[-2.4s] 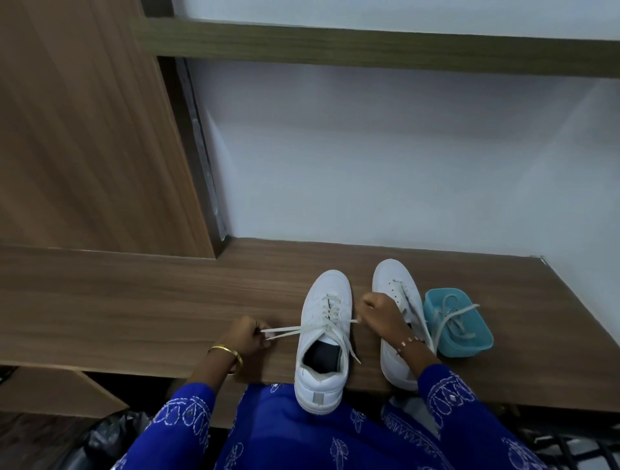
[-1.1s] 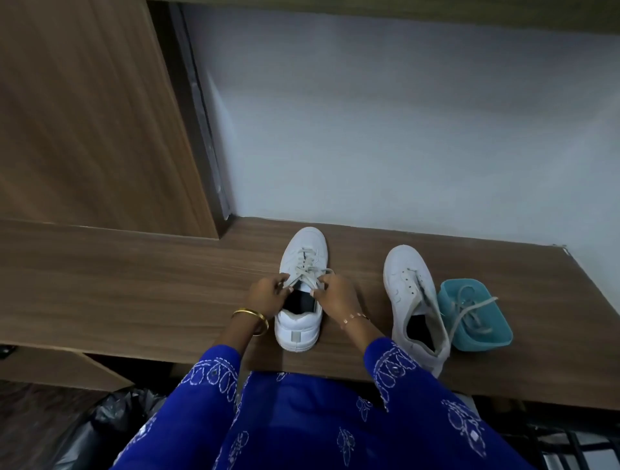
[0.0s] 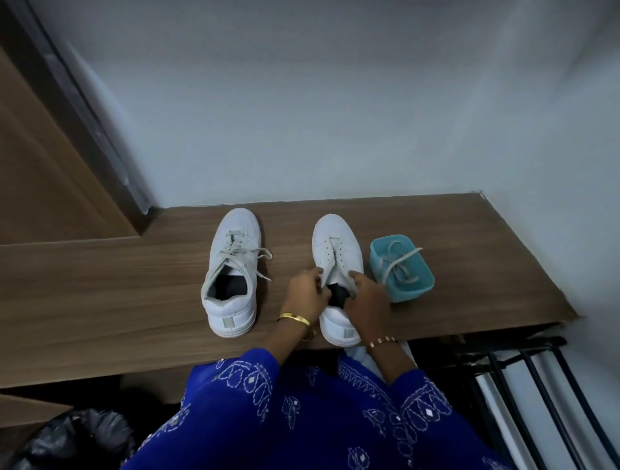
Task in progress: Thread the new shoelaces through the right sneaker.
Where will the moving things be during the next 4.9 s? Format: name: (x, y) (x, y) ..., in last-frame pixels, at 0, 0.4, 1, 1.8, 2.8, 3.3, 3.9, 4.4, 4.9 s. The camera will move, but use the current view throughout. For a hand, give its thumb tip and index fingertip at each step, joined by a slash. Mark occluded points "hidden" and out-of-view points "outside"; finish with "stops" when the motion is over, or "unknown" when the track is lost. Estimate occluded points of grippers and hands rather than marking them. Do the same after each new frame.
white right sneaker: (338, 277) (301, 298) (302, 301) stops
off-white shoelace: (397, 265) (397, 265) (389, 264) (371, 227) (334, 169) (346, 203) (321, 141) (304, 169) (283, 212)
left hand: (325, 289)/(325, 271) (286, 314)/(288, 294) (333, 277)/(333, 259) (374, 262)/(377, 247) (305, 137)/(323, 143) (338, 136)/(348, 148) (247, 75)/(262, 92) (240, 49)/(255, 55) (212, 75)/(232, 76)
right hand: (349, 293)/(350, 270) (318, 319)/(312, 290) (392, 264)/(390, 262) (374, 196)/(366, 205) unknown

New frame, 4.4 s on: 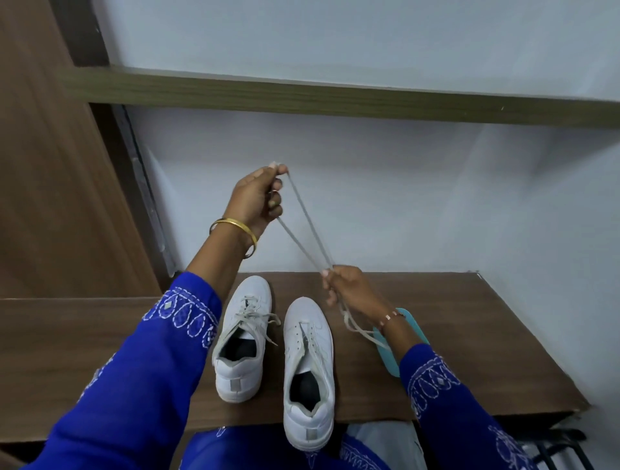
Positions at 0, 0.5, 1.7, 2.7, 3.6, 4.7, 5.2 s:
off-white shoelace: (315, 247) (294, 281) (332, 195) (339, 239) (346, 210) (321, 253) (316, 272)
left hand: (275, 166)/(285, 171) (253, 180)/(267, 182) (303, 189)/(308, 206) (343, 172)/(355, 178) (327, 224)/(331, 243) (299, 229)/(324, 239) (310, 262)/(323, 270)
right hand: (321, 271)/(324, 289) (340, 253)/(332, 269) (367, 194)/(354, 203) (342, 125)/(336, 141) (400, 118)/(397, 118) (319, 236)/(316, 245) (328, 232)/(324, 251)

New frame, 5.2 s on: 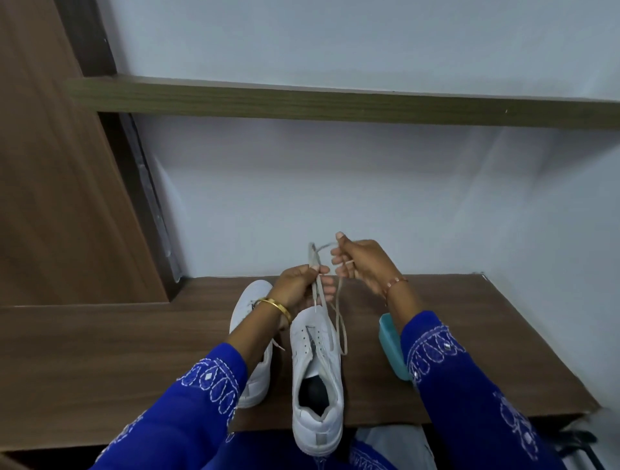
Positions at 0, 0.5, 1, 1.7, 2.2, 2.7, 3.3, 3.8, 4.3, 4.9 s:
off-white shoelace: (324, 276) (315, 283) (311, 296) (321, 248) (303, 295) (304, 298) stops
left hand: (317, 266)/(330, 274) (291, 263)/(307, 263) (301, 263)/(313, 263) (306, 181)/(320, 176) (288, 299)/(299, 300) (297, 323)/(299, 331) (295, 332)/(297, 325) (310, 331)/(309, 329) (308, 338)/(310, 338) (315, 339)/(313, 334)
right hand: (335, 235)/(330, 255) (316, 298)/(317, 302) (313, 303)/(316, 311) (326, 236)/(322, 241) (333, 317)/(332, 314) (330, 330)/(329, 326) (324, 330)/(323, 328) (321, 336)/(329, 335) (321, 335)/(330, 334) (321, 334)/(324, 333)

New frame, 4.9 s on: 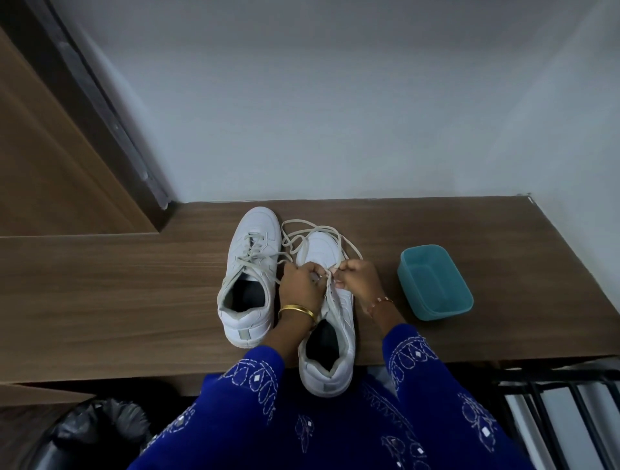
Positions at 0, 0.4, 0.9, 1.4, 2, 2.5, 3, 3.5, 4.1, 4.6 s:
off-white shoelace: (316, 232) (315, 232) (316, 232) (318, 235) (305, 251) (312, 247) (314, 239) (360, 244) (336, 254) (335, 261)
left hand: (325, 277)/(322, 272) (322, 273)/(316, 273) (318, 273)/(317, 273) (315, 271)/(319, 274) (298, 247)/(301, 262) (308, 285)/(310, 306) (310, 277)/(315, 270) (321, 295)/(320, 276) (321, 304)/(318, 279) (320, 303)/(320, 279)
right hand: (331, 271)/(335, 272) (329, 274)/(337, 273) (335, 268)/(331, 272) (322, 271)/(321, 299) (330, 275)/(336, 298) (332, 291)/(314, 271) (334, 274)/(329, 279) (420, 168)/(423, 162) (320, 277)/(333, 281) (343, 212)/(337, 227)

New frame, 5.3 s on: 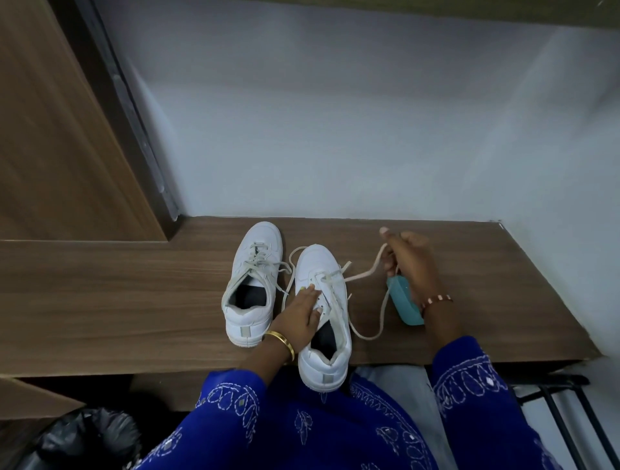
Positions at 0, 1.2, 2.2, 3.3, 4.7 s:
white right sneaker: (323, 318) (322, 316) (333, 329) stops
off-white shoelace: (360, 275) (334, 262) (344, 246) (327, 244) (335, 273)
left hand: (317, 305)/(318, 284) (326, 311)/(308, 285) (319, 212)/(325, 215) (283, 239)/(293, 242) (323, 289)/(321, 289)
right hand: (381, 229)/(386, 250) (338, 229)/(336, 237) (336, 183)/(327, 170) (372, 212)/(372, 232) (351, 252)/(343, 276)

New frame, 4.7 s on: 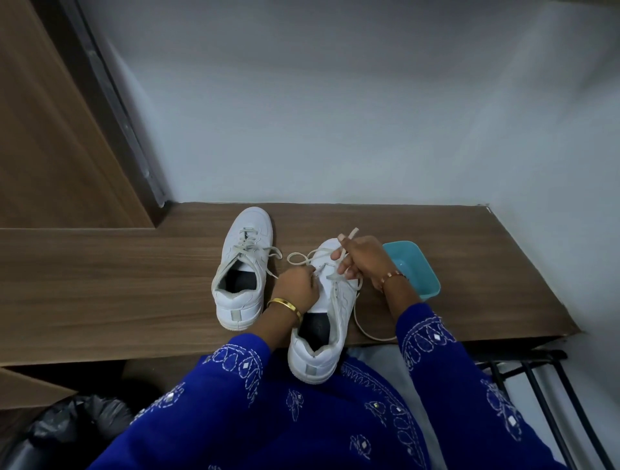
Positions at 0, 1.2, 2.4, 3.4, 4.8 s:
white right sneaker: (325, 310) (320, 314) (319, 314) (318, 312) (314, 299)
off-white shoelace: (325, 256) (302, 259) (296, 257) (298, 260) (300, 263)
left hand: (313, 273)/(311, 272) (307, 293)/(309, 269) (305, 292)/(308, 270) (305, 292)/(306, 274) (294, 248)/(302, 249)
right hand: (340, 235)/(333, 259) (317, 255)/(313, 253) (313, 258)/(312, 266) (320, 287)/(324, 282) (320, 256)/(331, 276)

